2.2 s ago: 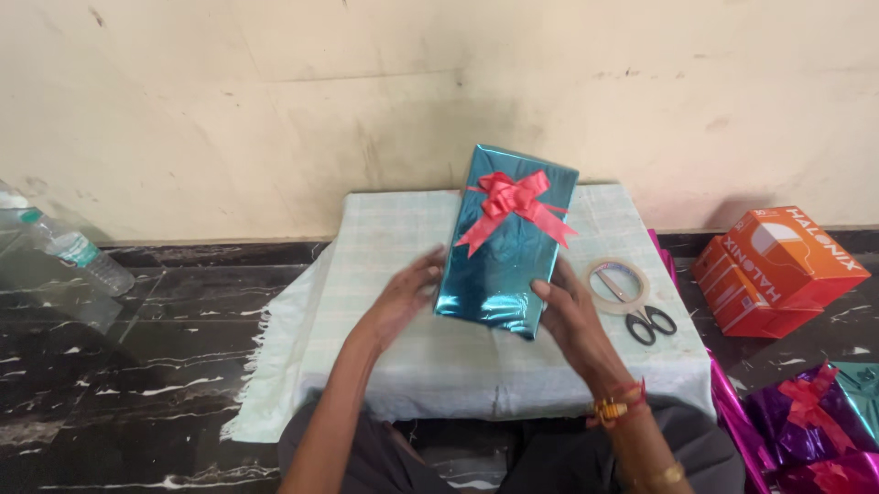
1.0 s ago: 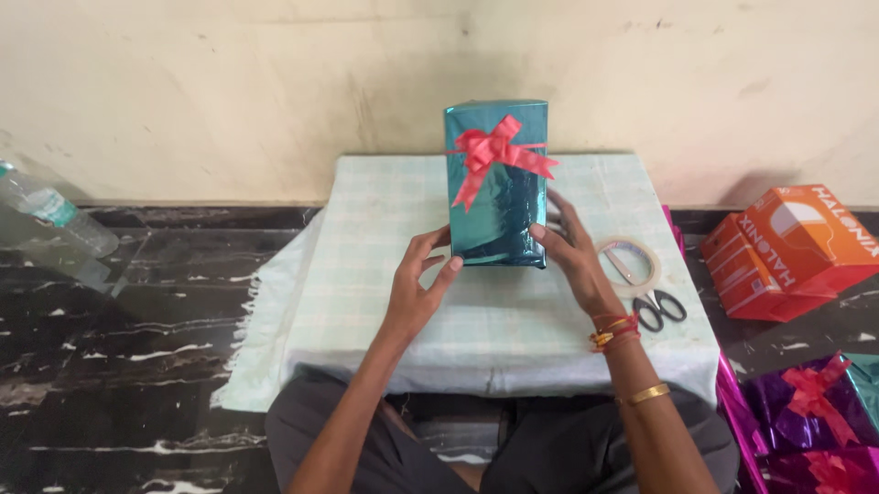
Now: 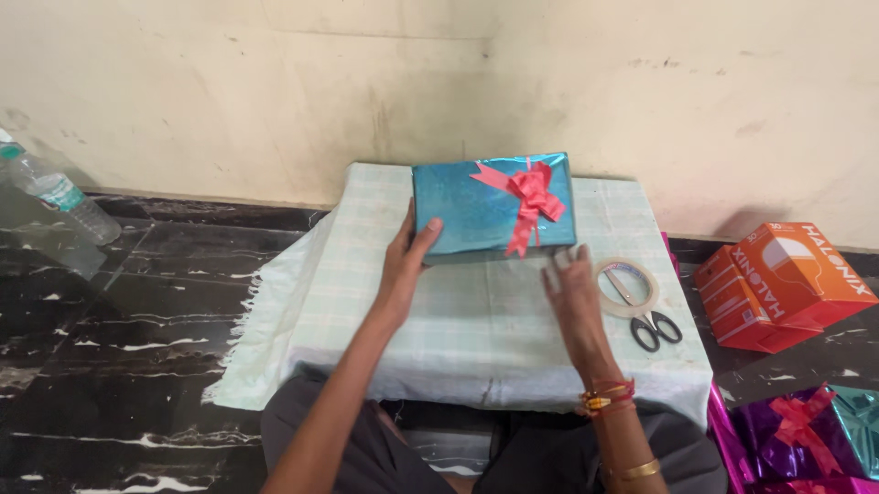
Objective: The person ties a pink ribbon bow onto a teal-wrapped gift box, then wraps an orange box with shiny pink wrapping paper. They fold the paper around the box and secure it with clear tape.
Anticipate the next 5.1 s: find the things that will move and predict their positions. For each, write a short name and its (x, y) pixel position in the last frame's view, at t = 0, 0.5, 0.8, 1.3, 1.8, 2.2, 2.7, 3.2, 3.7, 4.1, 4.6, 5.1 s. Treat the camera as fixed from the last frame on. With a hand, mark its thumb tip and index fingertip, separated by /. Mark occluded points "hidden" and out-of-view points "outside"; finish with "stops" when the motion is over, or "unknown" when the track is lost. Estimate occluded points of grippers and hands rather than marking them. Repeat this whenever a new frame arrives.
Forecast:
teal-wrapped gift box with pink bow: (493, 207) (507, 226) (502, 246) (500, 242) (518, 246) (518, 240) (514, 239) (522, 249) (515, 250) stops
left hand: (433, 224)/(415, 202) (451, 242)/(425, 219) (446, 264)/(422, 227) (440, 289)/(431, 243) (431, 302)/(442, 240) (442, 271)/(428, 249) (451, 304)/(415, 222) (430, 331)/(418, 235) (454, 298)/(413, 257) (481, 320)/(431, 270) (495, 349)/(443, 287) (493, 352)/(443, 284)
right hand: (554, 261)/(569, 241) (609, 249)/(570, 222) (573, 277)/(569, 237) (606, 276)/(579, 261) (569, 300)/(599, 246) (581, 308)/(602, 250) (627, 278)/(599, 256) (588, 294)/(595, 255) (569, 304)/(582, 253) (555, 295)/(569, 247) (554, 291)/(567, 244) (558, 297)/(575, 247)

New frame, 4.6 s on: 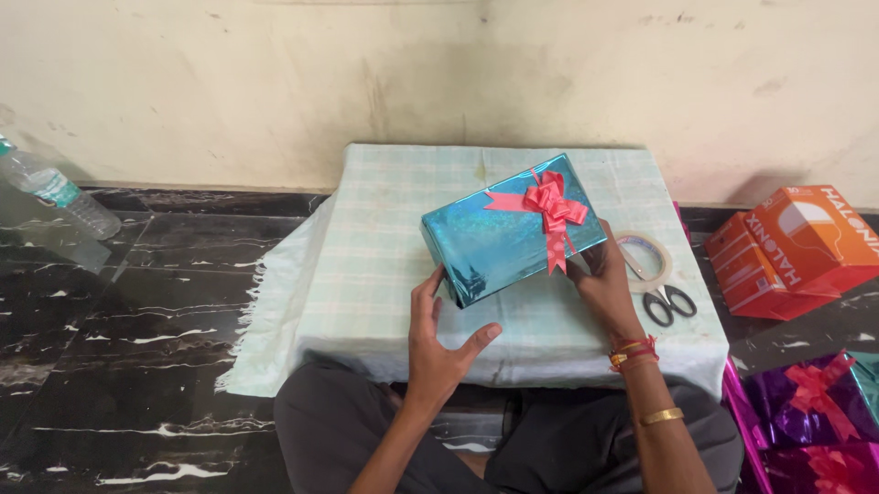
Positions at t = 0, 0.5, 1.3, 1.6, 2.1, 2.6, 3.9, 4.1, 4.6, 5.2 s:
teal-wrapped gift box with pink bow: (514, 231) (509, 229) (538, 254) (518, 240) (542, 223) (535, 209) (452, 174) (448, 173) (409, 122) (404, 114)
left hand: (498, 328)/(443, 267) (496, 332)/(442, 264) (592, 431)/(524, 341) (572, 395)/(508, 318) (590, 373)/(539, 300) (590, 342)/(535, 273) (388, 160)/(361, 153) (389, 156)/(387, 152) (377, 197)/(350, 155) (377, 170)/(359, 138)
right hand: (558, 267)/(570, 217) (562, 273)/(578, 220) (561, 213)/(554, 197) (581, 192)/(551, 162) (620, 117)/(558, 128) (599, 127)/(553, 148) (514, 190)/(514, 199) (451, 192)/(461, 203) (419, 204)/(443, 140) (421, 186)/(437, 133)

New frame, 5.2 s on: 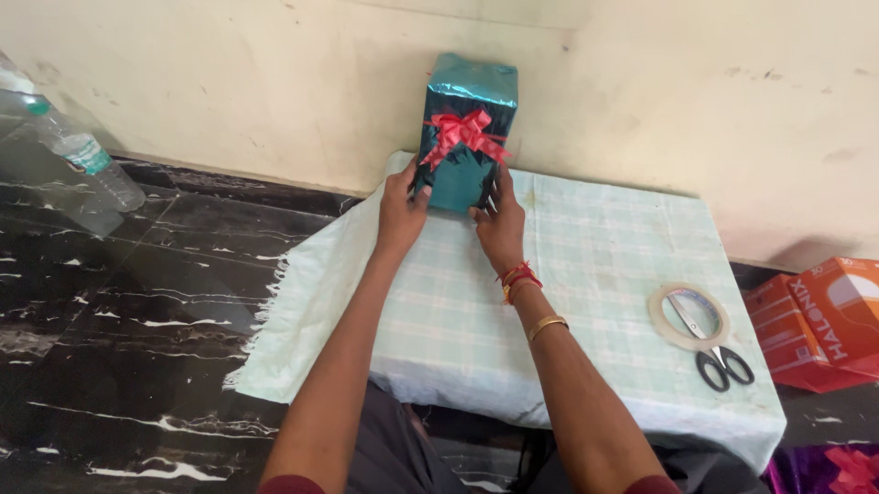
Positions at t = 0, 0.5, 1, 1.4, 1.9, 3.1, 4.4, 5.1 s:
teal-wrapped gift box with pink bow: (464, 134) (466, 142) (460, 144) (455, 139) (455, 139) (455, 139) (477, 165) (464, 151)
roll of clear tape: (688, 314) (688, 314) (688, 314) (688, 314) (688, 314) (743, 323) outside outside
black-handled scissors: (713, 353) (713, 353) (713, 353) (713, 353) (713, 353) hidden outside outside
left hand: (428, 189)/(416, 154) (431, 208)/(410, 167) (437, 224)/(408, 178) (435, 228)/(410, 180) (513, 292)/(499, 258) (662, 357)/(664, 333) (492, 222)/(454, 206) (492, 205)/(430, 168)
right hand: (472, 212)/(498, 160) (471, 215)/(494, 177) (481, 228)/(498, 180) (560, 309)/(560, 282) outside (746, 359)/(761, 353) outside outside

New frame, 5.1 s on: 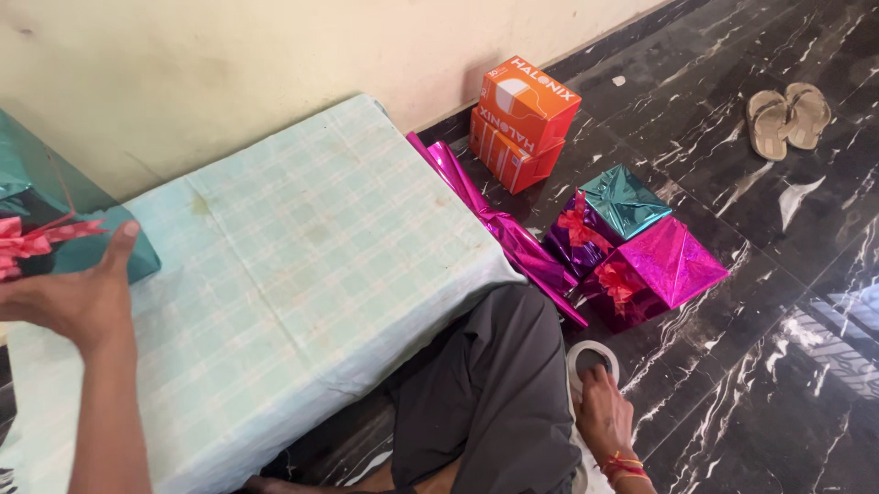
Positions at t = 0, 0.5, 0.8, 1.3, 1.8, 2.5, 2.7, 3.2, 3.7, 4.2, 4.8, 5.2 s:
teal-wrapped gift box with pink bow: (58, 213) (83, 214) (310, 237) (598, 334) (692, 325) (768, 215) (805, 151) (723, 153) (705, 167) (709, 170) (700, 183) (700, 183)
black-handled scissors: (604, 354) (594, 382) (588, 399) stops
left hand: (126, 254)/outside (133, 254)/outside (283, 297)/(243, 241) (568, 350)/(532, 312) (708, 410)/(597, 309) (605, 400)/(567, 331) (570, 384)/(542, 330) (673, 345)/(629, 277) (658, 332)/(622, 264) (630, 340)/(621, 298) (361, 283)/(359, 263) (328, 273)/(319, 260)
right hand: (575, 393)/(580, 376) (589, 382)/(602, 364) (579, 337)/(593, 309) (677, 345)/(639, 328) (687, 392)/(788, 327) (770, 243)/(866, 204) (838, 190)/outside (696, 187)/(828, 133) (683, 199)/(807, 145) (688, 207)/(810, 160) (568, 331)/(581, 290) (541, 243)/(537, 227)

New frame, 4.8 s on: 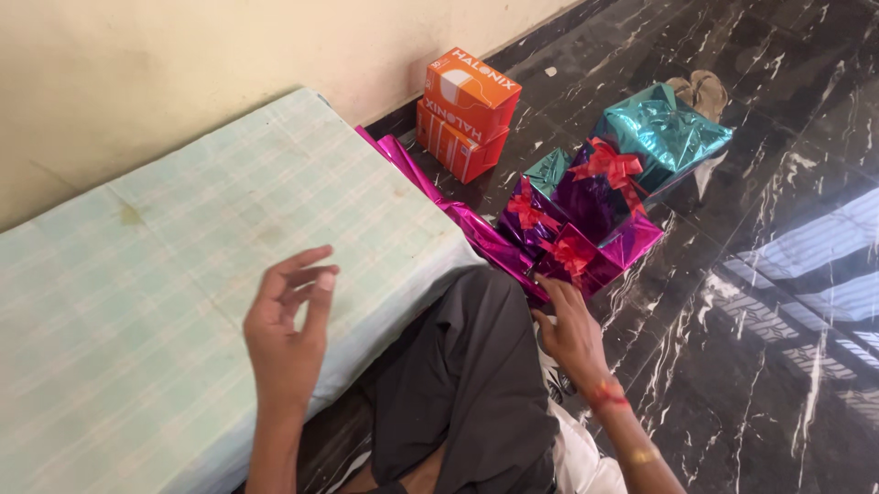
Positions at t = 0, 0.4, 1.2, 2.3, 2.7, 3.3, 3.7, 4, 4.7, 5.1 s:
small orange Halonix box: (471, 92) (471, 92) (478, 46) (406, 92) (411, 168) stops
large orange Halonix box: (457, 145) (457, 145) (457, 145) (457, 145) (459, 118) (464, 57) (384, 47) (306, 176) (149, 467) (337, 478)
shiny pink wrapping paper with silver back: (453, 213) (452, 213) (442, 157) (442, 157) (442, 157) (442, 157) (442, 157) (442, 157) (442, 157) (467, 223)
left hand: (326, 279)/(322, 259) (289, 272)/(278, 259) (312, 235)/(290, 224) (306, 231)/(287, 222) (306, 233)/(290, 227) (312, 232)/(293, 221) (314, 238)/(286, 224) (233, 245)/(265, 217) outside/(256, 488) outside/(289, 480)
right hand: (532, 315)/(542, 274) (500, 232)/(496, 217) (474, 104)/(519, 57) (415, 160)/(440, 148) (452, 143)/(498, 111) (451, 98)/(491, 74) (442, 91)/(438, 90) (378, 189)/(367, 195) (462, 205)/(450, 217) (468, 229)/(475, 211)

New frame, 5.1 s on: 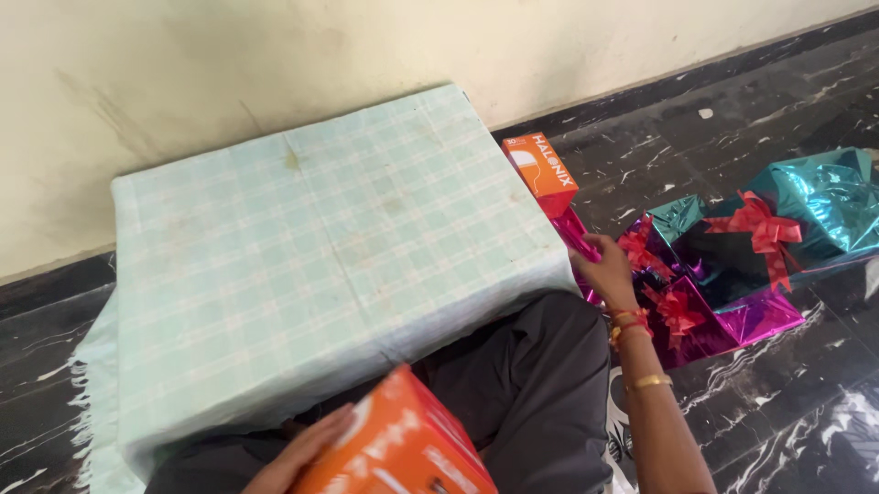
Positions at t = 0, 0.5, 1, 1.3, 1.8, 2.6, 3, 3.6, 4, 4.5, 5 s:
large orange Halonix box: (398, 446) (424, 422) (410, 418) (390, 423) (396, 446) outside stops
shiny pink wrapping paper with silver back: (577, 247) (570, 240) (610, 184) (600, 150) (543, 95) (362, 208) (317, 263) (335, 279) (270, 293) (208, 318) (303, 275)
left hand: (339, 475)/(355, 433) (398, 488)/(403, 375) (399, 472)/(404, 372) (393, 470)/(404, 378) outside/(409, 394) (181, 346)/(212, 303) (257, 304)/(220, 286) (250, 319)/(172, 275) (166, 236)/(146, 224) (49, 362)/(40, 383) (88, 348)/(87, 342)
right hand: (576, 253)/(587, 237) (572, 239)/(570, 227) (640, 141)/(633, 132) (662, 90)/(651, 80) (651, 57)/(633, 40) (326, 294)/(276, 245) (393, 270)/(413, 239) (439, 209)/(459, 211) (108, 395)/(70, 373) (364, 278)/(352, 241) (471, 216)/(461, 185)

